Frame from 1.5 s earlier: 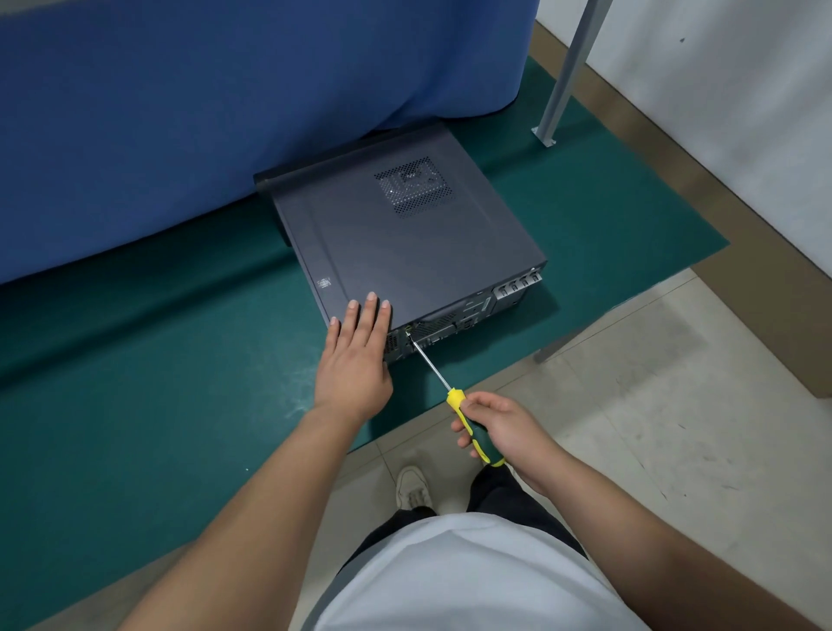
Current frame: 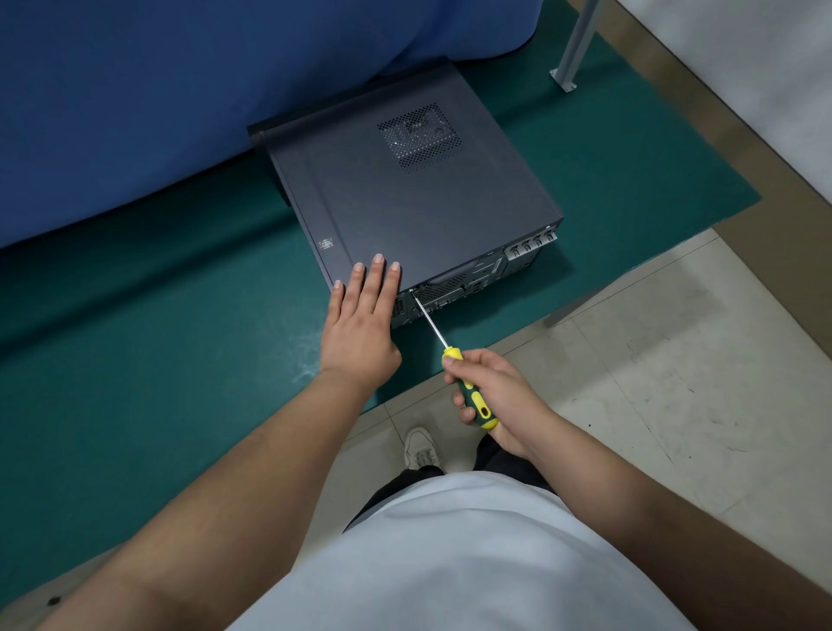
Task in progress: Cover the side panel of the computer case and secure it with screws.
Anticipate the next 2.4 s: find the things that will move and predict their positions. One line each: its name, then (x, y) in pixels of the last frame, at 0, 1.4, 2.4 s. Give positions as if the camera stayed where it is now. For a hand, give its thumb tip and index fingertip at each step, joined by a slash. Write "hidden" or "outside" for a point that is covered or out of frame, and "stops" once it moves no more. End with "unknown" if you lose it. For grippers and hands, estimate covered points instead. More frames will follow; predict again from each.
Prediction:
left hand: (378, 339)/(388, 264) (401, 316)/(386, 264) (401, 319)/(388, 264)
right hand: (443, 363)/(448, 366) (454, 345)/(441, 369) (456, 341)/(442, 367)

